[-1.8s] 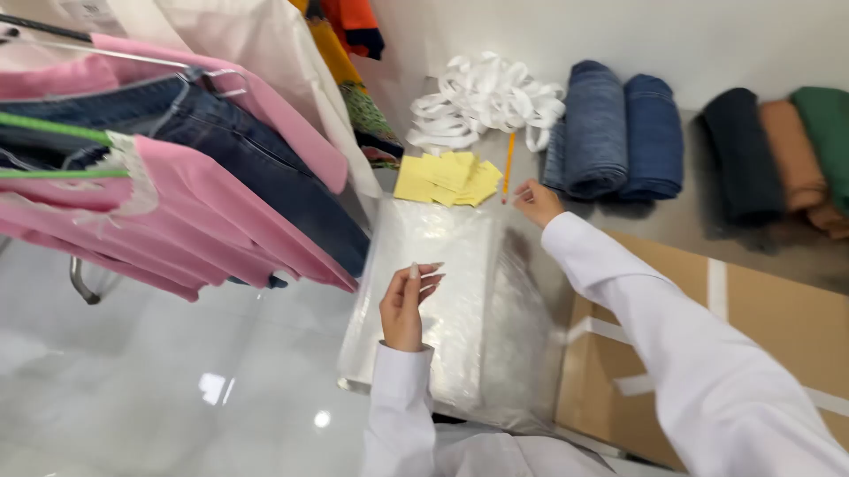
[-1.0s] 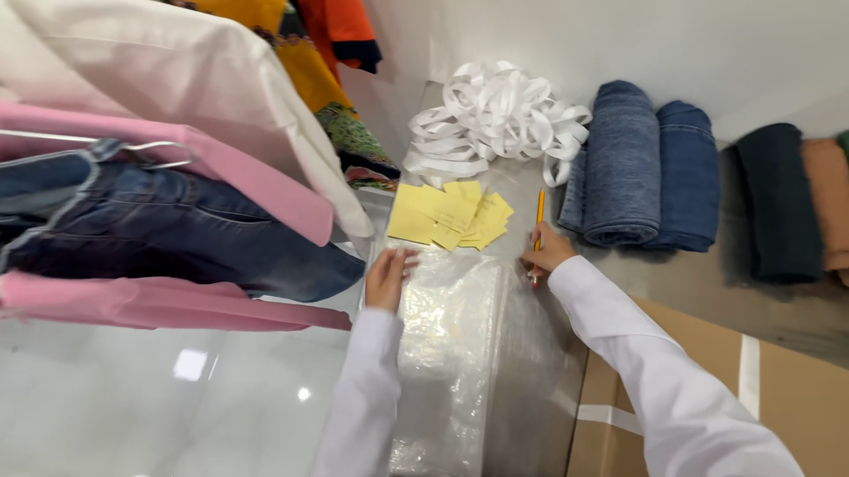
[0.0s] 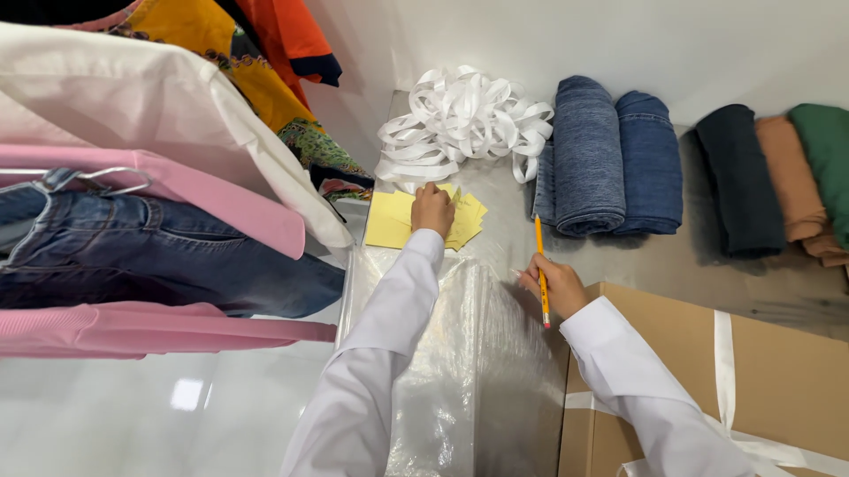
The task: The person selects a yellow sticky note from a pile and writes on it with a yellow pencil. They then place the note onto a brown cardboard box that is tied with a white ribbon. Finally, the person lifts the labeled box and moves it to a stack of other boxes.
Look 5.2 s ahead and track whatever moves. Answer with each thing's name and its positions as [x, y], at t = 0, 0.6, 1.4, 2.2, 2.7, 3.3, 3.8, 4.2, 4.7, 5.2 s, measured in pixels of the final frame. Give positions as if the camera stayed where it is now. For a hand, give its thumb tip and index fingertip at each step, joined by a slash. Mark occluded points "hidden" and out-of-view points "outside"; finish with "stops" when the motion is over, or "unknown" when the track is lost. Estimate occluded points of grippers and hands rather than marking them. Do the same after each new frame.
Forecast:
yellow pencil: [541, 272] [581, 333] [580, 422] [517, 272] [518, 271] [537, 237] [530, 209] [516, 215] [488, 201] [482, 209]
small folded yellow sticky note: [444, 199] [530, 302] [530, 461] [454, 287] [462, 270] [493, 250] [496, 219] [492, 219] [491, 222] [491, 226]
left hand: [453, 206]/[446, 203] [498, 318]/[504, 319] [508, 388]/[503, 345] [440, 272]/[451, 264] [458, 253]/[468, 264] [448, 256]/[446, 251] [444, 271]/[449, 271] [450, 273]/[455, 276] stops
right hand: [517, 278]/[535, 280] [544, 332]/[567, 322] [525, 394]/[548, 417] [483, 278]/[506, 274] [485, 278]/[509, 273] [509, 246]/[525, 247] [506, 223]/[519, 219] [505, 229]/[510, 224] [474, 232]/[479, 212] [474, 222]/[479, 215]

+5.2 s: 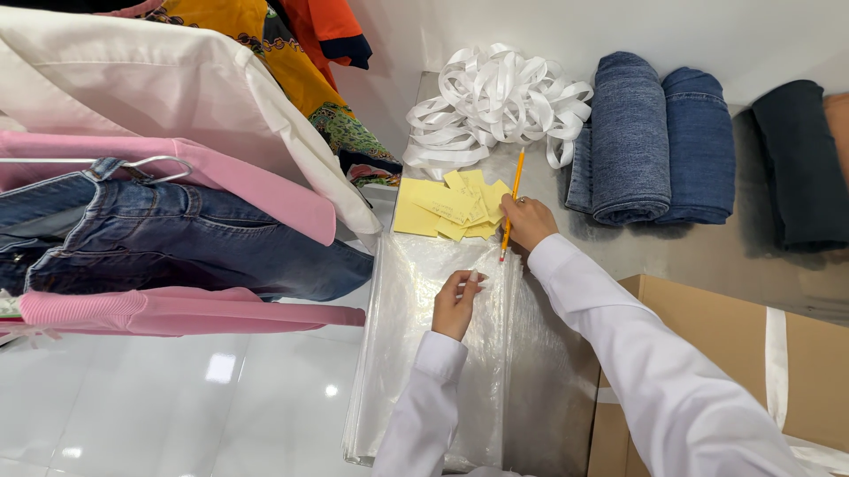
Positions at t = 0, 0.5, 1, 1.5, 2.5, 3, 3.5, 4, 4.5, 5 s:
yellow pencil: [512, 205] [555, 193] [574, 206] [545, 211] [526, 193] [532, 190] [546, 181] [575, 182] [590, 186] [609, 182]
bunch of yellow sticky notes: [475, 203] [487, 204] [491, 215] [487, 213] [462, 210] [476, 209] [485, 197] [488, 202] [489, 201] [512, 199]
left hand: [475, 273]/[482, 276] [468, 272]/[475, 272] [471, 267]/[479, 266] [486, 241]/[483, 202] [427, 189]/[429, 178] [469, 213]/[463, 198] [487, 218]/[479, 214] [458, 199]/[458, 196] [475, 212]/[460, 201] [470, 208]/[463, 201]
right hand: [503, 218]/[509, 212] [525, 197]/[547, 197] [538, 216]/[558, 217] [524, 224]/[535, 215] [500, 212]/[517, 199] [504, 198]/[521, 190] [516, 184]/[535, 181] [543, 186]/[561, 187] [557, 183]/[576, 186] [576, 173]/[597, 180]

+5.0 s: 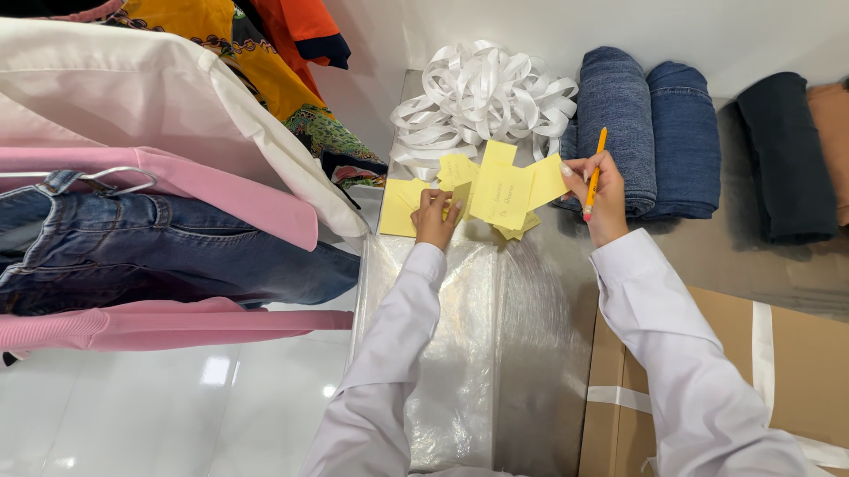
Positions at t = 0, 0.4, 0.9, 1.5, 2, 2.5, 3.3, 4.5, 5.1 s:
yellow pencil: [596, 174] [587, 176] [580, 171] [536, 180] [545, 181] [505, 227] [580, 246] [740, 386] outside
rectangular yellow sticky note: [492, 178] [489, 187] [424, 185] [409, 208] [455, 201] [468, 210] [536, 217] [641, 376] outside
bunch of yellow sticky notes: [501, 193] [504, 201] [492, 193] [474, 194] [483, 197] [467, 201] stops
left hand: [461, 204]/[453, 197] [469, 190]/[470, 180] [409, 180]/[411, 178] [419, 197]/[424, 195] [441, 193]/[438, 197] [468, 204]/[461, 210] [455, 202]/[457, 205] [647, 404]/[643, 364] outside
right hand: [564, 166]/[584, 172] [554, 171]/[574, 179] [549, 172]/[566, 177] [508, 185]/[524, 181] [517, 185]/[533, 183] [467, 239]/[491, 231] [533, 215]/[554, 221] [682, 367]/[728, 377] outside

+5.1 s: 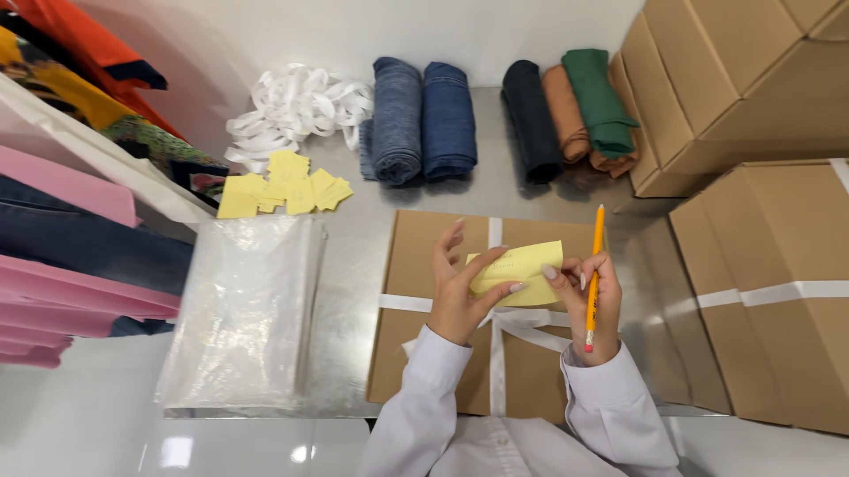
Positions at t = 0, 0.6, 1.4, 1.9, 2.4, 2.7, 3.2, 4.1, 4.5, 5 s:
yellow pencil: [594, 278] [608, 270] [632, 283] [633, 282] [630, 279] [627, 279] [630, 281] [659, 278] [616, 278] [633, 276]
rectangular yellow sticky note: [516, 274] [538, 283] [565, 293] [569, 295] [567, 292] [566, 291] [567, 297] [551, 290] [560, 300] [569, 287]
left hand: [519, 283]/[503, 250] [535, 291]/[529, 276] [556, 290]/[552, 269] [560, 284]/[559, 268] [556, 281]/[558, 274] [553, 278]/[557, 274] [557, 282]/[560, 277] [534, 275]/[537, 270] [551, 283]/[551, 278] [517, 268]/[518, 261]
right hand: [554, 268]/[586, 277] [564, 268]/[599, 267] [584, 273]/[625, 276] [588, 270]/[628, 275] [586, 269]/[625, 274] [584, 267]/[622, 271] [574, 273]/[624, 275] [612, 257]/[653, 269] [565, 271]/[612, 271] [583, 261]/[629, 273]

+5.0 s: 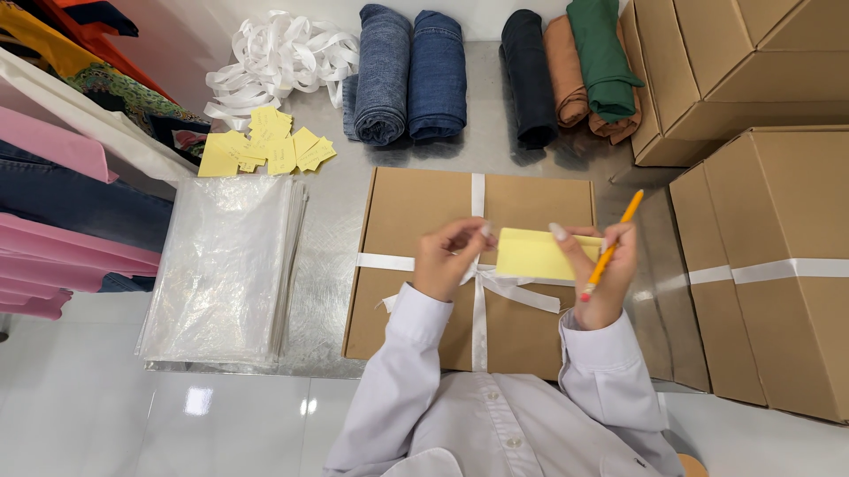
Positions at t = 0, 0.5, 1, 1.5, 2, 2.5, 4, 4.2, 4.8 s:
yellow pencil: [612, 245] [597, 248] [619, 245] [626, 244] [630, 227] [631, 234] [603, 208] [600, 217] [578, 213]
rectangular yellow sticky note: [544, 254] [529, 269] [519, 254] [514, 252] [538, 229] [543, 230] [536, 229] [538, 231] [542, 234]
left hand: [489, 233]/[492, 226] [515, 243]/[517, 243] [497, 234]/[499, 234] [493, 232]/[495, 231] [528, 211]/[524, 208] [513, 239]/[516, 231] [512, 243]/[513, 236] stops
right hand: [560, 228]/[608, 242] [536, 244]/[587, 242] [571, 231]/[612, 239] [571, 230]/[618, 238] [677, 221]/[616, 202] [625, 221]/[613, 217] [532, 193]/[533, 206] [530, 205]/[539, 211] [518, 203]/[524, 218]

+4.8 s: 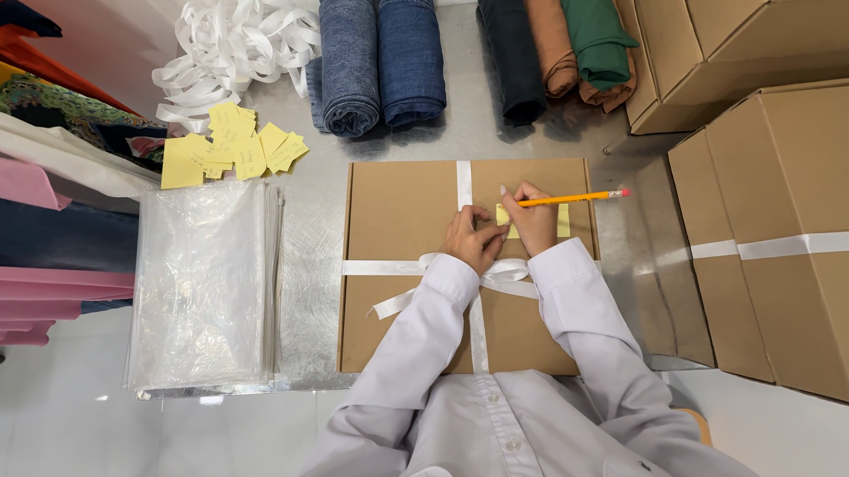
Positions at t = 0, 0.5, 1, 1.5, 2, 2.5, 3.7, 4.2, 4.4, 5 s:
yellow pencil: [568, 199] [569, 200] [574, 197] [570, 198] [574, 198] [574, 194] [579, 196] [590, 198] stops
right hand: [503, 192]/[510, 208] [505, 193]/[512, 206] [511, 194]/[518, 206] [508, 194]/[515, 207] [511, 194]/[518, 208] [514, 194]/[520, 208] [519, 192]/[524, 206] [526, 193]/[531, 203] [522, 191]/[527, 202] [515, 191]/[527, 197]

